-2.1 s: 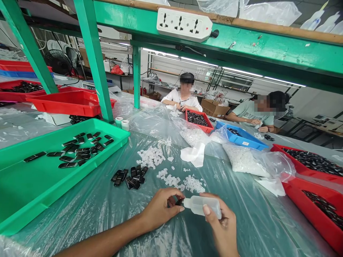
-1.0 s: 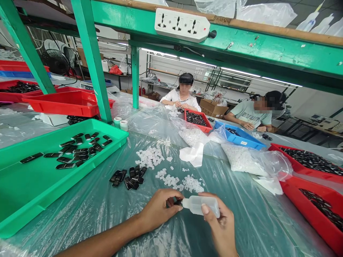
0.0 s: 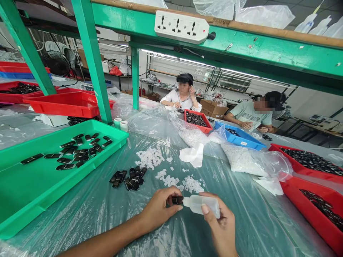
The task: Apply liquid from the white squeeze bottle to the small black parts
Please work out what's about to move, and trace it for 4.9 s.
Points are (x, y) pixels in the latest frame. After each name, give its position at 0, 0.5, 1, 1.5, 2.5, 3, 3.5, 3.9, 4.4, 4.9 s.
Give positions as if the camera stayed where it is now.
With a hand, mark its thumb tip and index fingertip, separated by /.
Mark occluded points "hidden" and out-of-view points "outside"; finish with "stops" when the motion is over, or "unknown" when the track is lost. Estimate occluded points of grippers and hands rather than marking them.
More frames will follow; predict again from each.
white squeeze bottle: (203, 206) (203, 206) (205, 206) (204, 205) (205, 201) (206, 197) (205, 200) (205, 201) (208, 198) (206, 199)
left hand: (183, 207)/(184, 201) (184, 206)/(186, 200) (183, 206)/(192, 196) (183, 209)/(193, 200) (185, 207)/(190, 198) stops
right hand: (203, 203)/(201, 198) (201, 206)/(201, 199) (202, 205)/(202, 199) (201, 202)/(200, 201) (207, 196)/(201, 193) (213, 191)/(202, 190) (208, 195)/(202, 191) (208, 198)/(202, 193) (215, 192)/(203, 191) (212, 193)/(202, 191)

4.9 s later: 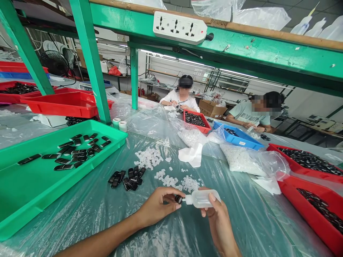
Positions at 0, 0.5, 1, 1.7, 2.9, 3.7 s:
white squeeze bottle: (204, 198) (202, 203) (203, 202) (202, 207) (204, 204) (202, 200)
left hand: (183, 204)/(187, 197) (182, 205)/(188, 196) (182, 200)/(187, 197) (183, 205)/(185, 200) (183, 204)/(183, 199) (181, 202)/(181, 200)
right hand: (210, 192)/(200, 191) (204, 201)/(200, 196) (205, 200)/(201, 195) (201, 208)/(200, 199) (207, 203)/(201, 195) (208, 197)/(200, 192)

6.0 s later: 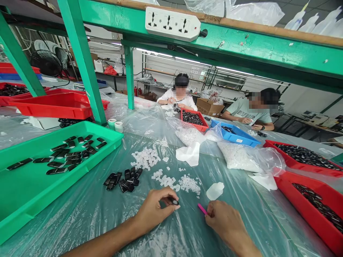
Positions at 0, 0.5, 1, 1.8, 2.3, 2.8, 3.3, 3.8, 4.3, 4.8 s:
small black plastic part: (174, 202) (174, 205) (175, 205) (172, 202) (173, 202) (173, 203) (166, 186) (164, 180) (166, 183) (171, 189)
pink-handled pick tool: (205, 212) (217, 211) (204, 215) (197, 234) (202, 231) (207, 227) (197, 196) (197, 222) stops
left hand: (179, 205)/(180, 203) (176, 206)/(181, 204) (174, 206)/(181, 205) (173, 204)/(179, 202) (174, 205)/(179, 202) (176, 206)/(180, 203) (173, 191)/(172, 191) (170, 183)/(169, 183) (170, 182)/(172, 184) (175, 193)/(177, 192)
right hand: (213, 212)/(212, 218) (221, 214)/(220, 210) (209, 217)/(209, 212) (200, 228)/(197, 225) unknown

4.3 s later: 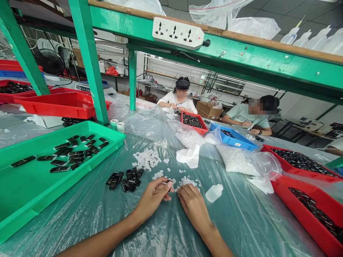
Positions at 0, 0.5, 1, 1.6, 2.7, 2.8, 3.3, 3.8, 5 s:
small black plastic part: (168, 183) (172, 189) (176, 198) (176, 197) (172, 194) (173, 195) (175, 196) (176, 199) (167, 181)
left hand: (172, 182)/(174, 184) (177, 193)/(178, 193) (181, 201)/(183, 208) (180, 198)/(182, 209) (179, 196)/(177, 203) (179, 196)/(179, 200) (180, 199)/(186, 193) (179, 200)/(189, 194) (171, 185)/(174, 175)
right hand: (181, 194)/(176, 194) (185, 194)/(177, 189) (184, 199)/(181, 192) (182, 205)/(179, 193) (192, 191)/(187, 192) (193, 190)/(188, 191) (188, 196)/(185, 197) (187, 198)/(184, 196) (190, 197)/(186, 199)

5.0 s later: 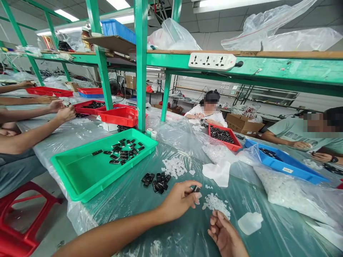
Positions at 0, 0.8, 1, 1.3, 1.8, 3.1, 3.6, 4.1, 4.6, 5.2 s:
white squeeze bottle: (250, 223) (250, 223) (250, 223) (250, 223) (250, 223) (250, 223) (244, 214) (227, 215) (225, 218) (225, 221)
small black plastic part: hidden hidden hidden (154, 182) (169, 175) (200, 202) (200, 208) stops
left hand: (200, 193)/(202, 185) (150, 168)/(153, 164) (153, 175)/(155, 174) (154, 188)/(158, 185) (173, 176)/(172, 175) (206, 206)/(205, 199) (204, 213)/(209, 211) (203, 213)/(206, 207) stops
right hand: (219, 213)/(214, 214) (219, 213)/(213, 216) (217, 212)/(213, 217) (215, 213)/(211, 220) (215, 215)/(210, 222) unknown

